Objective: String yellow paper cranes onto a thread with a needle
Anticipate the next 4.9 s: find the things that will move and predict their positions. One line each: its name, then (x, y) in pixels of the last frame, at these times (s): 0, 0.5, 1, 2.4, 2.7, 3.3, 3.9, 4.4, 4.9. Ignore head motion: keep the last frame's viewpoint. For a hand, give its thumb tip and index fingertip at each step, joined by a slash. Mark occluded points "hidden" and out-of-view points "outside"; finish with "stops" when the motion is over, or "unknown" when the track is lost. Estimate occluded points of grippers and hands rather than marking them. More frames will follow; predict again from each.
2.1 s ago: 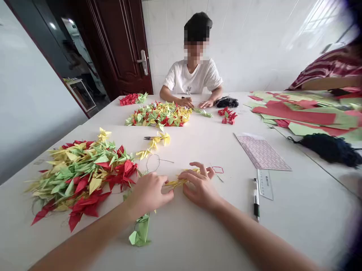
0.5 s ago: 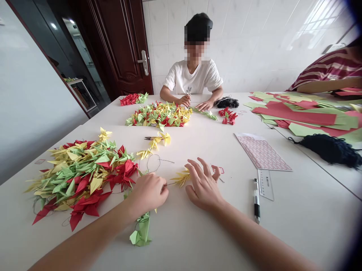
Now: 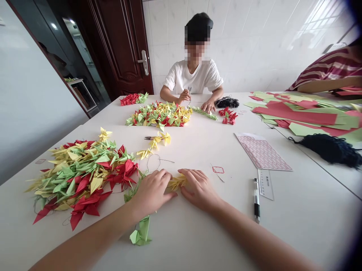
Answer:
string of red paper cranes: (110, 184) (110, 184) (110, 184) (110, 184) (103, 189) (123, 192) (118, 196) stops
string of green paper cranes: (141, 226) (141, 226) (141, 226) (141, 226) (141, 226) (152, 220) stops
small bunch of yellow paper cranes: hidden hidden hidden hidden hidden hidden (70, 179) (75, 173) (46, 180)
left hand: (174, 192)/(171, 182) (172, 199)/(166, 180) (166, 192)/(162, 188) (178, 198)/(173, 175) (157, 176)/(151, 169) (148, 203)/(148, 180) (89, 190)/(108, 178) (76, 169)/(81, 162) (49, 174)/(53, 166)
right hand: (186, 184)/(177, 174) (181, 191)/(175, 174) (181, 181)/(180, 184) (184, 178)/(180, 177) (184, 185)/(175, 176) (180, 188)/(171, 185) stops

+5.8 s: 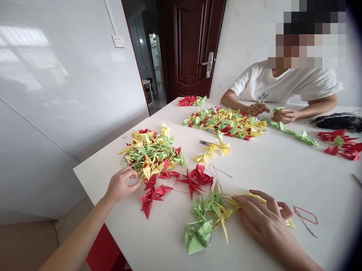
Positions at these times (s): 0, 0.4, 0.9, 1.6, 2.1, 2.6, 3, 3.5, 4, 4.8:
string of yellow paper cranes: (249, 200) (249, 200) (249, 200) (249, 200) (249, 200) (249, 200) (249, 200) (250, 204) (265, 207) (254, 196)
small bunch of yellow paper cranes: (141, 172) (141, 172) (138, 175) (129, 174) (134, 165) (136, 178) stops
left hand: (139, 179)/(138, 181) (140, 177)/(139, 178) (134, 176)/(134, 178) (116, 174)/(113, 168) (123, 158)/(119, 154) (118, 166)/(118, 166) (140, 168)/(140, 165) (239, 216)/(235, 201) (251, 217)/(236, 194) (241, 206)/(249, 178)
right hand: (243, 207)/(234, 199) (243, 209)/(233, 200) (242, 210)/(234, 201) (241, 209)/(232, 200) (243, 209)/(233, 201) (245, 208)/(234, 201) (249, 207)/(237, 199) (276, 215)/(257, 196) (283, 200)/(281, 187) (271, 206)/(255, 188)

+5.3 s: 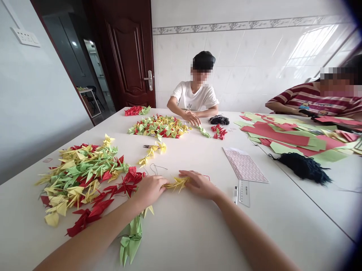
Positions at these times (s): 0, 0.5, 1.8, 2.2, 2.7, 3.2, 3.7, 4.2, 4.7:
string of yellow paper cranes: (178, 183) (176, 188) (176, 186) (172, 187) (173, 179) (172, 183) (174, 181) (173, 185) (172, 184)
left hand: (164, 188)/(168, 186) (171, 198)/(175, 176) (173, 192)/(169, 190) (174, 191)/(170, 189) (168, 187)/(168, 181) (168, 188)/(170, 174) (169, 187)/(166, 183) (171, 191)/(171, 181) (168, 188)/(172, 176)
right hand: (186, 183)/(178, 173) (179, 194)/(174, 183) (178, 189)/(174, 186) (175, 189)/(172, 189) (181, 178)/(178, 179) (179, 185)/(174, 182) (181, 184)/(175, 181) (176, 187)/(171, 184) (178, 187)/(171, 183)

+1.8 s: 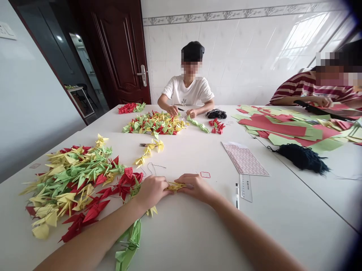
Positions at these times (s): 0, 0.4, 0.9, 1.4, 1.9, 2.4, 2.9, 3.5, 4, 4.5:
string of yellow paper cranes: (175, 186) (172, 188) (172, 179) (171, 183) (174, 182) (173, 185) (171, 185) (173, 188) (175, 184) (177, 183)
left hand: (172, 193)/(168, 191) (174, 191)/(169, 190) (167, 188)/(167, 181) (167, 189)/(168, 174) (168, 187)/(165, 184) (171, 192)/(170, 182) (167, 189)/(170, 176) (169, 193)/(175, 179) (168, 186)/(169, 189) (160, 182)/(164, 188)
right hand: (178, 189)/(174, 186) (175, 190)/(172, 190) (181, 177)/(178, 179) (179, 185)/(173, 183) (181, 184)/(175, 181) (176, 188)/(170, 185) (178, 188)/(170, 183) (177, 188)/(173, 189) (178, 184)/(175, 185) (180, 183)/(176, 184)

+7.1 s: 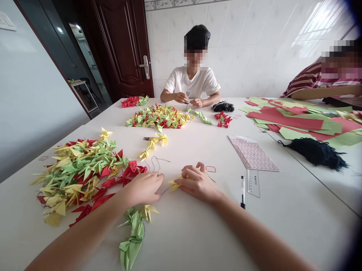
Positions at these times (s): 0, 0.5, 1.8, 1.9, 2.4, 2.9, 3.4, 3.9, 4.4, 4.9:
string of yellow paper cranes: (177, 184) (178, 180) (178, 180) (178, 180) (179, 178) (183, 176) (182, 177) (182, 177) stops
single yellow paper crane: (149, 211) (149, 211) (149, 211) (149, 211) (149, 211) (149, 211) (149, 211) (149, 211) (168, 196) (169, 194)
left hand: (157, 192)/(160, 188) (177, 184)/(176, 177) (176, 186)/(169, 190) (177, 186)/(170, 190) (177, 184)/(173, 184) (175, 188)/(170, 178) (159, 192)/(149, 185) (154, 190)/(151, 190) (171, 184)/(168, 187) (165, 181)/(168, 180)
right hand: (179, 182)/(177, 182) (180, 180)/(177, 179) (178, 186)/(176, 181) (177, 188)/(175, 180) (182, 179)/(182, 180) (181, 181)/(178, 172) (183, 182)/(178, 174) (183, 181)/(178, 177) (178, 186)/(174, 182) (179, 183)/(178, 183)

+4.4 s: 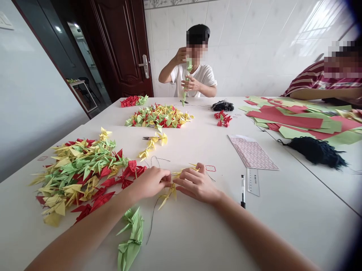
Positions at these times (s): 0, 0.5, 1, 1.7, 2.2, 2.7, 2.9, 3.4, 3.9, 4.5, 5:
string of yellow paper cranes: (180, 176) (179, 177) (179, 177) (181, 176) (180, 178) (180, 177) (180, 177) (180, 177) (179, 179) stops
single yellow paper crane: (168, 195) (168, 194) (166, 195) (160, 208) (137, 239) (158, 215) (157, 232) (160, 199) (161, 197) hidden hidden
left hand: (171, 183)/(168, 187) (164, 180)/(168, 179) (160, 206)/(155, 201) (139, 210)/(133, 212) (130, 243)/(110, 244) (145, 213)/(138, 225) (151, 220)/(146, 232) (124, 253)/(115, 266) outside/(114, 248) (181, 204)/(166, 185) (170, 186)/(164, 188)
right hand: (178, 185)/(174, 182) (179, 182)/(177, 183) (180, 180)/(178, 181) (180, 180)/(178, 181) (180, 181)/(179, 184) (171, 212)/(163, 194) (158, 234)/(155, 215) (166, 198)/(160, 195) (165, 200)/(158, 190) (187, 190)/(173, 176) (180, 182)/(178, 175)

